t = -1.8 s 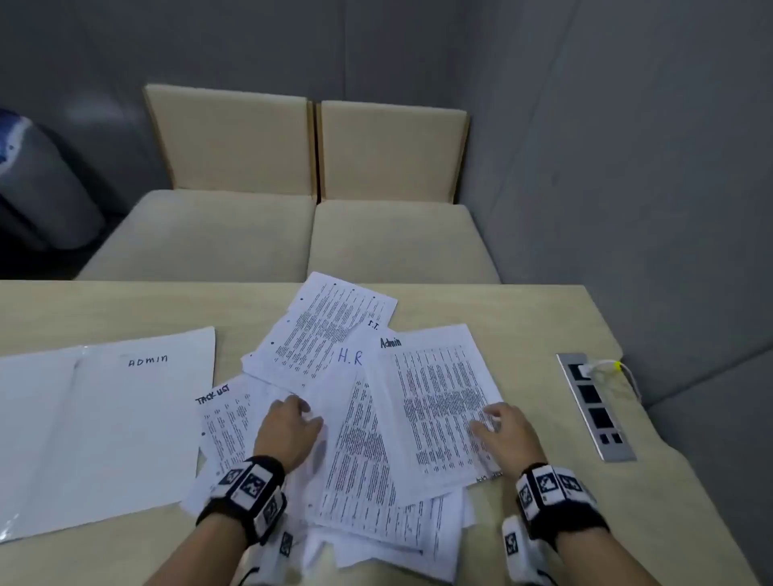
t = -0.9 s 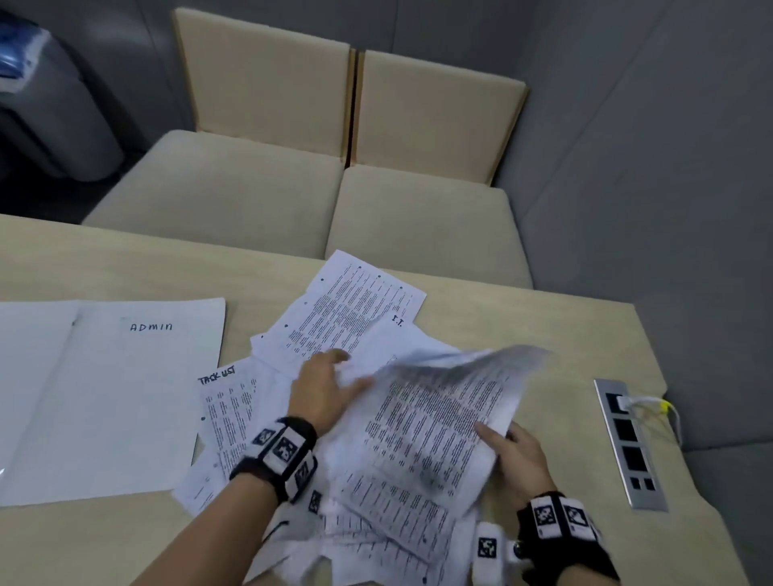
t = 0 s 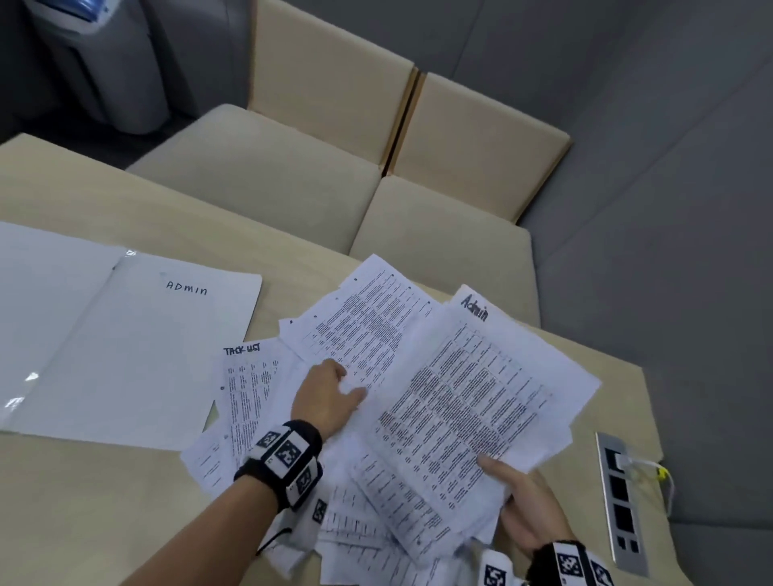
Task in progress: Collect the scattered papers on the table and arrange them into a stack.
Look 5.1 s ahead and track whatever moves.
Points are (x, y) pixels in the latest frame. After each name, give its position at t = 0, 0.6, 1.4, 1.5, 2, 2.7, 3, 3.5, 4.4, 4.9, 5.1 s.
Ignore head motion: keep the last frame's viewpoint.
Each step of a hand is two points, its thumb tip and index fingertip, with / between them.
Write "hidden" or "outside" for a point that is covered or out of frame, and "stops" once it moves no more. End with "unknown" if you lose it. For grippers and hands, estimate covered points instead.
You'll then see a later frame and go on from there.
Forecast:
stack of printed papers: (441, 423) (456, 422) (418, 386) (402, 406) (389, 409) (364, 402) (357, 427) (359, 430) (401, 429) (395, 440) (392, 445)
left hand: (364, 385)/(343, 374) (338, 364)/(342, 361) (305, 340)/(300, 366) (312, 355)/(301, 373) (337, 384)/(302, 365) (321, 379)/(307, 349) (306, 414)/(274, 378) (310, 409)/(293, 375) (357, 413)/(343, 397) (341, 418)/(321, 398) (345, 427)/(339, 402)
right hand: (473, 465)/(472, 454) (522, 412)/(514, 407) (468, 368)/(489, 345) (450, 389)/(486, 372) (419, 433)/(425, 435) (477, 459)/(513, 493) (436, 483)/(443, 482) (566, 374)/(572, 370) (441, 431)/(445, 416) (435, 439)/(447, 437) (430, 447)/(427, 452)

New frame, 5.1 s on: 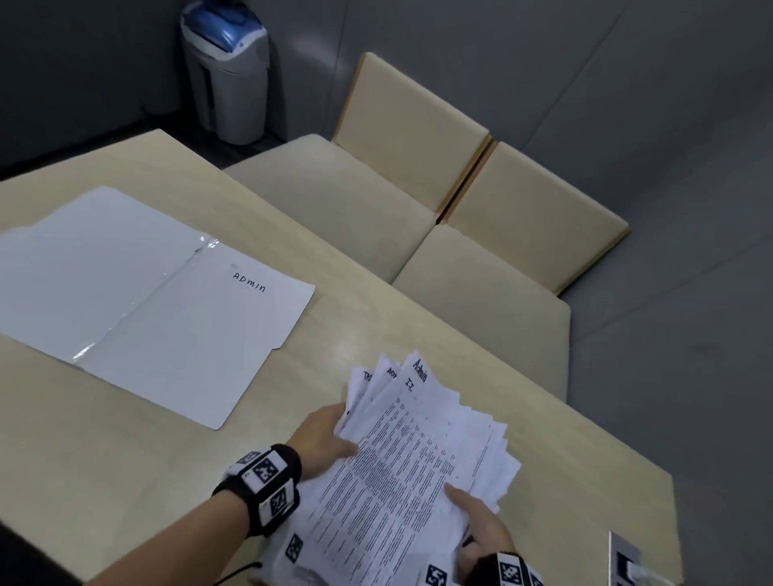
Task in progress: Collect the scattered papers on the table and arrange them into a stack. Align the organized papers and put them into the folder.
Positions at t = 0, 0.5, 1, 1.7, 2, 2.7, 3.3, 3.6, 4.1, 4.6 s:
stack of printed papers: (399, 477) (479, 406) (450, 437) (474, 421) (479, 409) (469, 423) (464, 397) (469, 399) (448, 410) (454, 408)
left hand: (359, 445)/(357, 420) (399, 398)/(400, 360) (425, 407)/(419, 364) (374, 377)/(376, 328) (410, 405)/(409, 330) (416, 330)/(429, 337) (407, 295)/(424, 304) (432, 390)/(408, 344) (431, 379)/(425, 350) (425, 379)/(417, 363)
right hand: (435, 491)/(429, 496) (511, 449)/(505, 435) (468, 476)/(479, 439) (503, 451)/(492, 440) (508, 446)/(504, 427) (501, 448)/(492, 433) (488, 424)/(500, 398) (513, 403)/(592, 360) (500, 402)/(508, 362) (530, 408)/(528, 394)

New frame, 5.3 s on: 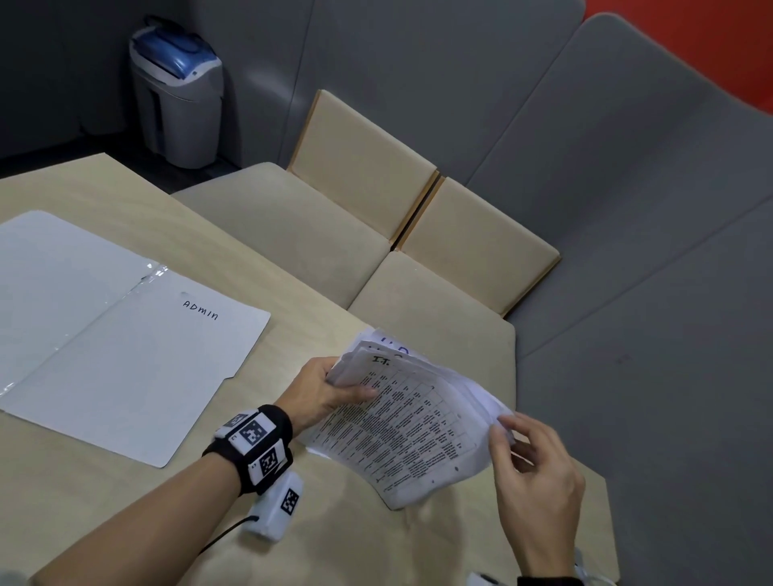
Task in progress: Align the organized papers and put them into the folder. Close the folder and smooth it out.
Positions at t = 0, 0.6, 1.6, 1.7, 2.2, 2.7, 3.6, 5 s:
stack of printed papers: (408, 420) (410, 424) (409, 405) (408, 406) (412, 406) (410, 397) (375, 437) (167, 374)
white folder labelled Admin: (97, 338) (97, 338) (97, 338) (97, 338) (97, 338) (97, 338) (97, 338) (51, 316)
left hand: (376, 393)/(369, 383) (374, 391)/(367, 387) (375, 344)/(365, 337) (376, 320)/(363, 334) (383, 304)/(378, 321) (397, 366)/(377, 330) (327, 391)/(322, 384) outside
right hand: (496, 430)/(496, 422) (496, 438)/(503, 430) (424, 433)/(445, 412) (460, 406)/(474, 397) (500, 392)/(469, 403) (438, 411)/(472, 389) (410, 449)/(409, 430) (193, 387)/(203, 396)

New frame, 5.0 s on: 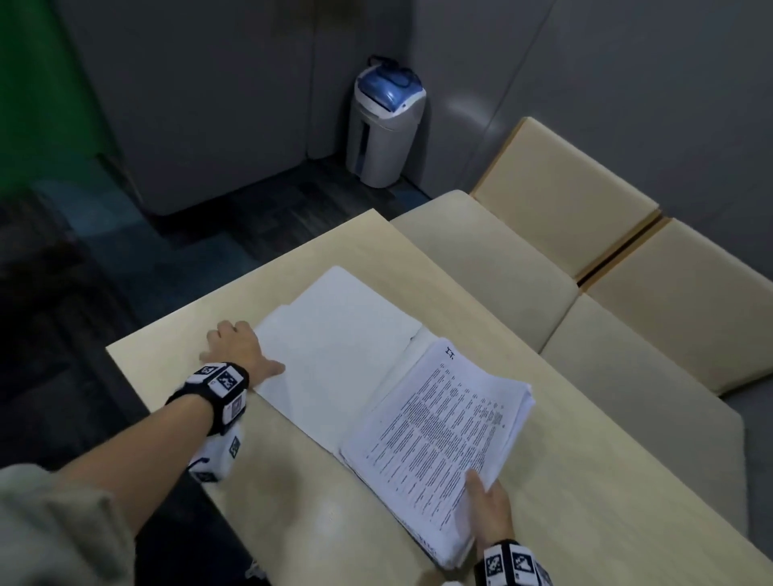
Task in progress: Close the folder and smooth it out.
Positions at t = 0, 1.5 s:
white folder labelled Admin: (368, 381) (438, 429)
left hand: (282, 368)/(241, 337) (391, 427)/(397, 377)

